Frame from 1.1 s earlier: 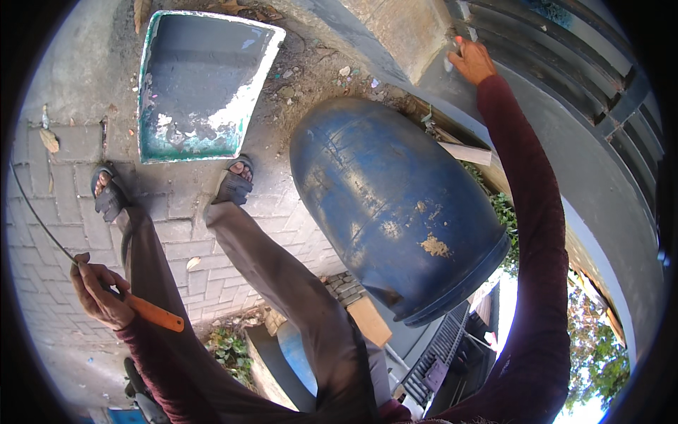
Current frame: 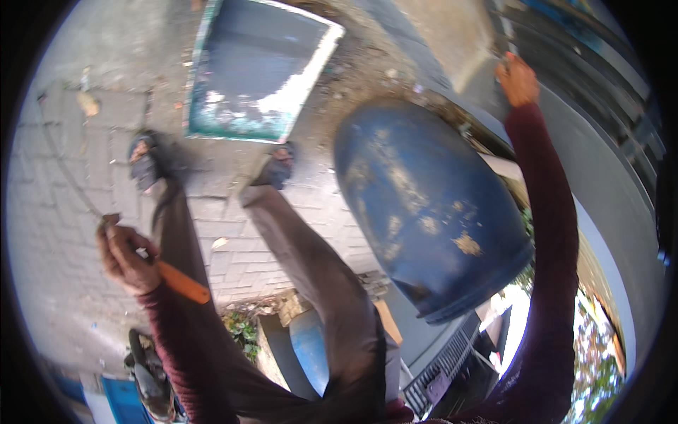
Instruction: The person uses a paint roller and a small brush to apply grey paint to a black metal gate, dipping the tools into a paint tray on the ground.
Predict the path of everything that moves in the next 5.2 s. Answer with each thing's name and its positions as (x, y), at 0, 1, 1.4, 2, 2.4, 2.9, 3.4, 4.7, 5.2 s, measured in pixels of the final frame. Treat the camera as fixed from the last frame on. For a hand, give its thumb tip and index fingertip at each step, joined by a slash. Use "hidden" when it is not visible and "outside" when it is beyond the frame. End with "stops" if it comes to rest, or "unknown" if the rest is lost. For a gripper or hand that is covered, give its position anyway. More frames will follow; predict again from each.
long paint roller with orange handle: (112, 227) (103, 220) (100, 217) (111, 219) (116, 215) (116, 218) (115, 218) (118, 219) (123, 222)
small paint brush: (504, 58) (316, 58) (301, 72) (514, 83) (517, 84) (499, 82) (487, 82) (512, 57) (504, 73)
right hand: (494, 60)/(503, 62) (312, 54)/(309, 55) (329, 70)/(316, 77) (512, 72)/(515, 86) (512, 74)/(516, 83) (495, 70)/(500, 84) (484, 72)/(492, 81) (512, 56)/(517, 57) (503, 71)/(502, 73)

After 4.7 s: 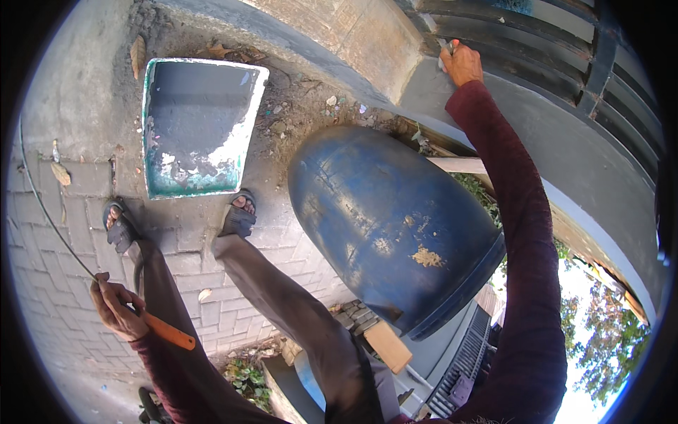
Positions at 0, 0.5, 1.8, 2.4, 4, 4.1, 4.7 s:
small paint brush: (446, 51) (441, 70) (404, 69) (429, 63) (528, 91) (516, 90) (462, 96)
right hand: (446, 50)/(451, 50) (438, 68)/(439, 71) (400, 72)/(406, 70) (431, 63)/(435, 63) (529, 90)/(534, 86) (518, 87)/(522, 84) (467, 95)/(472, 93)

